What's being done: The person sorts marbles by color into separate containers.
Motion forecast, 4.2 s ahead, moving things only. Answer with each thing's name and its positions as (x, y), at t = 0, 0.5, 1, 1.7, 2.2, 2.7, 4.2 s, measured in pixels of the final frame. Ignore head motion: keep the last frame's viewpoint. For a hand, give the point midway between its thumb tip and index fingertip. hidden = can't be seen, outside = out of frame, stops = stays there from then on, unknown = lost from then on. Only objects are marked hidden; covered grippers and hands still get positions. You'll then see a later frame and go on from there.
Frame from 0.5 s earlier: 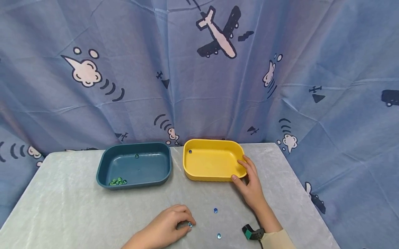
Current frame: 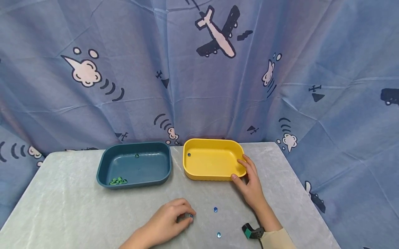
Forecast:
light blue glass marble: (191, 216) (192, 202) (189, 181) (189, 170) stops
left hand: (202, 217) (202, 203) (199, 183) (200, 171) (200, 170) (200, 171) (229, 208)

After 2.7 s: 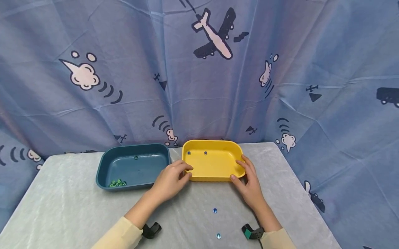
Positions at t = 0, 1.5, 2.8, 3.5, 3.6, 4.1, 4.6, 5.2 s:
dark blue glass marble: (215, 210) (215, 210) (214, 211) (213, 207) (213, 205) (206, 193) (195, 179) (191, 171)
left hand: (199, 172) (228, 209) (225, 212) (224, 208) (223, 206) (216, 194) (204, 180) (201, 173)

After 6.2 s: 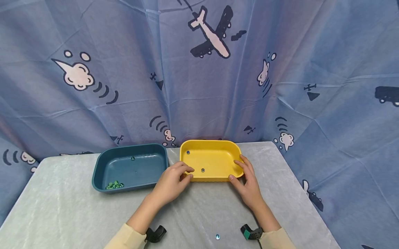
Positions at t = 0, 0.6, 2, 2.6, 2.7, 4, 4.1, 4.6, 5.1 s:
light blue glass marble: (217, 237) (217, 237) (217, 237) hidden hidden (218, 236) (218, 236) (216, 229) (207, 210)
left hand: (200, 174) (201, 175) (229, 220) (229, 234) (229, 234) (227, 238) (227, 238) (226, 231) (217, 211)

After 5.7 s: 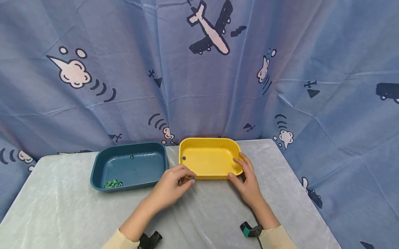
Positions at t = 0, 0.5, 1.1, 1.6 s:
light blue glass marble: (192, 178) (189, 171) (188, 170) (195, 160)
left hand: (203, 180) (199, 172) stops

